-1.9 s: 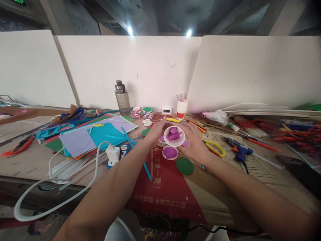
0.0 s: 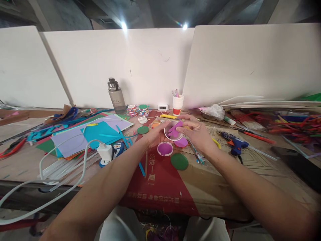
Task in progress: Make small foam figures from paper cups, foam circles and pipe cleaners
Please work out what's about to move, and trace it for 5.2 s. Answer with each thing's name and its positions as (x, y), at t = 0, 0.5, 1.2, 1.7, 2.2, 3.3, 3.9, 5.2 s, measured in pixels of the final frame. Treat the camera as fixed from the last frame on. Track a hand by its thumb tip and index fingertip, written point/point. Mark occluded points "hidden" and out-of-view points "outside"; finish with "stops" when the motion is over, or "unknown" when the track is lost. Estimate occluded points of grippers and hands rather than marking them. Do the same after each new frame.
red and white paper cup: (174, 131) (165, 120) (167, 120) (168, 121) (178, 129) (175, 124) (171, 123) (153, 149)
bunch of purple foam strips: (175, 131) (156, 171) stops
left hand: (169, 120)/(178, 124) (157, 111)/(167, 114) (157, 110)/(169, 114) (158, 111)/(172, 115) (168, 115)/(182, 122) (167, 120)/(175, 116) (165, 121)/(167, 112) (147, 108)/(156, 114)
right hand: (175, 127)/(175, 128) (161, 170)/(158, 176) (168, 145)/(166, 145) (172, 137)/(176, 120) (169, 139)/(175, 122) (173, 136)/(180, 115) (176, 136)/(178, 119) (164, 150)/(146, 150)

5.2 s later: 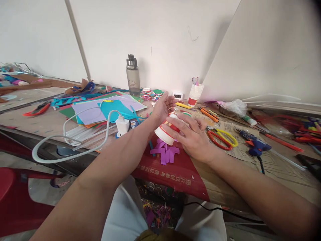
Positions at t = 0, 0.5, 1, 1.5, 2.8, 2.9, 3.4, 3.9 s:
red and white paper cup: (169, 130) (182, 116) (204, 109) (200, 109) (174, 122) (174, 122) (164, 133) (167, 129)
left hand: (166, 88)/(174, 96) (169, 91)/(174, 101) (171, 98)/(173, 104) (173, 97)/(173, 104) (169, 98)/(170, 103) stops
right hand: (179, 133)/(163, 128) (184, 125)/(186, 108) (198, 115)/(209, 101) (201, 116)/(205, 100) (183, 126)/(175, 112) (182, 126)/(177, 110) (173, 139)/(158, 139) (177, 135)/(160, 136)

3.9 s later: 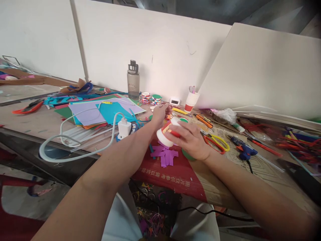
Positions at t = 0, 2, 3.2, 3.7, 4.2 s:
red and white paper cup: (169, 133) hidden (204, 118) (206, 117) (206, 117)
single purple foam strip: hidden (189, 108) (182, 119) (191, 123) (195, 124)
left hand: (169, 104)/(171, 108) (190, 113)/(193, 112) (185, 121)/(178, 121) (194, 124)/(187, 125) (188, 122)/(182, 127)

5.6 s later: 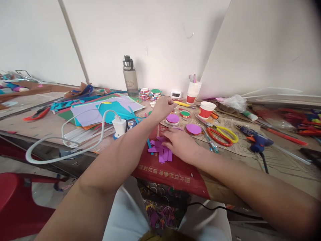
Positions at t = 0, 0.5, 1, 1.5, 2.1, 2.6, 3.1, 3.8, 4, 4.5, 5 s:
single purple foam strip: hidden hidden (189, 111) (193, 113) (200, 110) (197, 111) (206, 103) (206, 102) (205, 102) (202, 104) (199, 106)
green and orange foam circle: (190, 145) (190, 145) (190, 145) (190, 145) (190, 145) (190, 145) (194, 144) (191, 110) (194, 113) (189, 109) (194, 114)
left hand: (176, 105)/(174, 110) (177, 107)/(176, 113) (192, 99)/(187, 112) (195, 111)/(189, 116) (196, 155)/(196, 142) (193, 157)/(194, 140) (194, 153)/(197, 138) (198, 109)/(196, 109) (202, 114)/(199, 110) (194, 107)/(196, 106) (202, 109)/(198, 111)
right hand: (164, 142)/(162, 139) (168, 137)/(164, 137) (190, 115)/(188, 112) (193, 119)/(191, 116) (200, 114)/(200, 114) (197, 114)/(197, 114) (204, 103)/(205, 105) (204, 101)/(206, 103) (203, 102)/(204, 105) (204, 102)/(203, 105) (199, 105)/(199, 106)

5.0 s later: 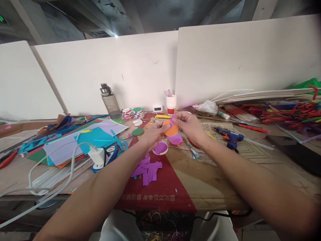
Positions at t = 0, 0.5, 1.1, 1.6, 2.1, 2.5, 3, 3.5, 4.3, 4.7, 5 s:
green and orange foam circle: (171, 128) (167, 124) (165, 120) (166, 121) (169, 123) (169, 124) (167, 123) (166, 125) (168, 127) stops
blue hot glue gun: (232, 138) (232, 138) (232, 138) (232, 138) (230, 137) (229, 135) (203, 110) (188, 118) stops
left hand: (174, 124)/(173, 125) (170, 121)/(167, 121) (167, 120)/(166, 119) (168, 120)/(167, 119) (171, 122)/(170, 121) (170, 124)/(170, 123) (167, 123)/(168, 122) (165, 126)/(167, 124) (168, 127)/(170, 126) stops
right hand: (171, 120)/(173, 120) (173, 118)/(175, 120) (170, 123)/(169, 124) (170, 121)/(169, 117) (216, 128)/(223, 131) (227, 139)/(232, 138) (198, 124)/(202, 117) (188, 127)/(186, 119) (188, 129)/(186, 115) (188, 131)/(185, 119) (188, 129)/(186, 115)

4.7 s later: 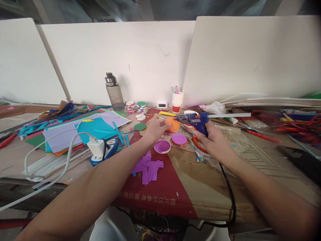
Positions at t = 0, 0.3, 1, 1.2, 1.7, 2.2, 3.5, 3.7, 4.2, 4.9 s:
green and orange foam circle: (173, 125) (173, 125) (173, 124) (172, 124) (169, 120) (171, 122) (178, 130) (179, 131) stops
blue hot glue gun: (199, 121) (201, 120) (200, 121) (199, 123) (211, 117) (248, 133) (239, 141) stops
left hand: (174, 125)/(175, 124) (174, 125)/(175, 125) (174, 124)/(175, 123) (172, 123)/(174, 123) (170, 120)/(170, 119) (173, 122)/(173, 121) (180, 130)/(182, 129) (181, 131)/(183, 129) (181, 132)/(185, 131) (181, 132)/(182, 133)
right hand: (195, 131)/(193, 118) (195, 129)/(194, 115) (195, 131)/(193, 117) (194, 132)/(192, 123) (204, 126)/(204, 119) (237, 135)/(237, 140) (188, 121)/(188, 123) (186, 123)/(187, 126) stops

